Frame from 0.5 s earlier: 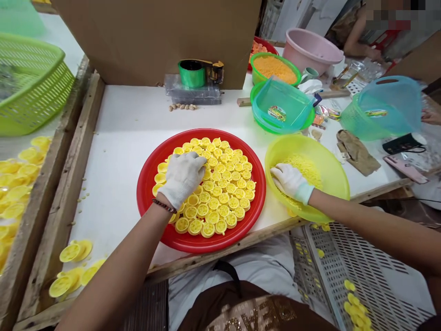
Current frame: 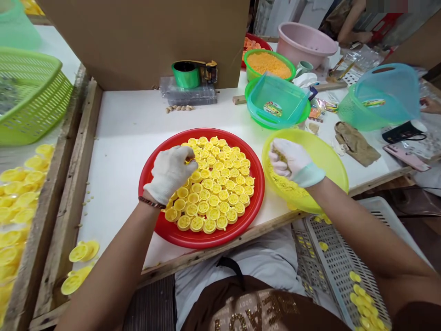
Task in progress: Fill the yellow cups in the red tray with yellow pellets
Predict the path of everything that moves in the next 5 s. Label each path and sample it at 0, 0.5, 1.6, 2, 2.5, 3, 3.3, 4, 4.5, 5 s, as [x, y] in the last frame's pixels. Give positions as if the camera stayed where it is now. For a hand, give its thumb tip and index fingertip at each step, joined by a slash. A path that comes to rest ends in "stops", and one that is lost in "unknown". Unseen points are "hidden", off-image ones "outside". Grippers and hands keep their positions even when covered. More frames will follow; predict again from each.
handful of yellow pellets: [281, 158] [201, 157] [174, 146] [176, 135] [169, 140] [199, 134] [231, 146] [292, 168] [216, 175] [208, 174]
left hand: [194, 162]/[194, 160] [188, 173]/[188, 172] [151, 164]/[155, 165] [147, 164]/[152, 165] [143, 163]/[148, 165] [147, 163]/[151, 165] [150, 164]/[154, 165] [156, 164]/[158, 166] stops
right hand: [269, 142]/[274, 152] [197, 131]/[200, 145] [168, 122]/[174, 138] [171, 111]/[177, 128] [163, 115]/[169, 131] [194, 113]/[198, 128] [283, 154]/[284, 159] [288, 160]/[287, 167] [196, 171]/[205, 172] [191, 169]/[196, 172]

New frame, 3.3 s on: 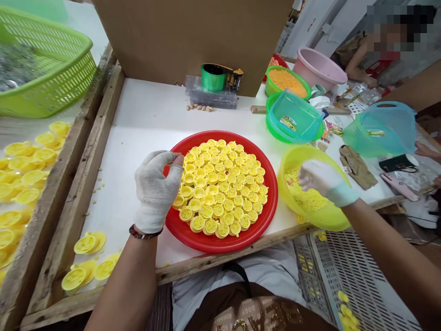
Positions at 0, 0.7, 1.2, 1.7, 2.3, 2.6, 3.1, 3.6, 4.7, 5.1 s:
handful of yellow pellets: [255, 152] [306, 182] [241, 178] [231, 176] [222, 182] [223, 181] hidden hidden [209, 204] [194, 180]
left hand: [181, 159]/[182, 160] [184, 159]/[185, 161] [183, 159]/[184, 161] [183, 160]/[184, 162] [183, 160]/[184, 161] [182, 159]/[183, 162] [184, 161]/[185, 163] [185, 161]/[184, 162] [166, 156]/[170, 157] [167, 156]/[172, 159]
right hand: [301, 167]/[301, 172] [302, 174]/[301, 180] [222, 172]/[230, 174] [214, 169]/[219, 173] [220, 191]/[214, 187] [227, 188]/[214, 188] [264, 174]/[255, 172] [285, 185]/[282, 177] [187, 199]/[196, 202] [175, 162]/[182, 171]

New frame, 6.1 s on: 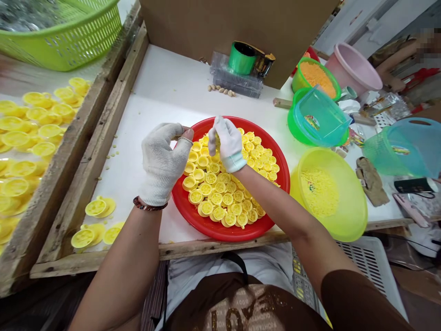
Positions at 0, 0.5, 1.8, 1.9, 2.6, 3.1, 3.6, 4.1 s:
handful of yellow pellets: [217, 142] hidden [218, 129] [212, 129] [211, 115] [213, 124] [207, 123] [203, 129]
left hand: [190, 133]/[192, 136] [195, 135]/[196, 138] [183, 130]/[185, 132] [183, 131]/[187, 133] [181, 130]/[185, 133] stops
right hand: [220, 110]/[217, 132] [341, 129]/[325, 147] [219, 94]/[214, 118] [213, 96]/[210, 119] [214, 86]/[209, 109] [213, 95]/[209, 115] [205, 96]/[204, 115] [198, 105]/[200, 122]

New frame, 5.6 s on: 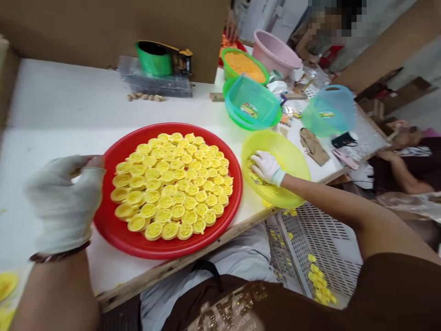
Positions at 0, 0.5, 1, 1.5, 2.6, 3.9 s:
handful of yellow pellets: hidden [239, 156] [125, 164] [118, 181] [112, 165] [120, 170]
right hand: [251, 169]/[250, 163] [227, 134]/[232, 149] [103, 132]/[121, 151] [94, 153]/[113, 170] [84, 143]/[105, 160] [91, 142]/[116, 165]

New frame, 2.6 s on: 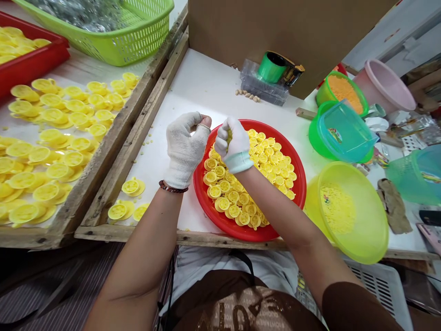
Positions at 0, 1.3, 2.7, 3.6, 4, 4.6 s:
handful of yellow pellets: [229, 137] [235, 143] [264, 178] [346, 193] hidden hidden
left hand: [209, 120]/[212, 126] [212, 120]/[212, 127] [219, 127]/[218, 128] [222, 131]/[221, 125] stops
right hand: [225, 114]/[227, 131] [233, 116]/[234, 138] [277, 155]/[259, 167] [380, 177]/[339, 183] [344, 177]/[318, 184] [368, 138]/[338, 147]

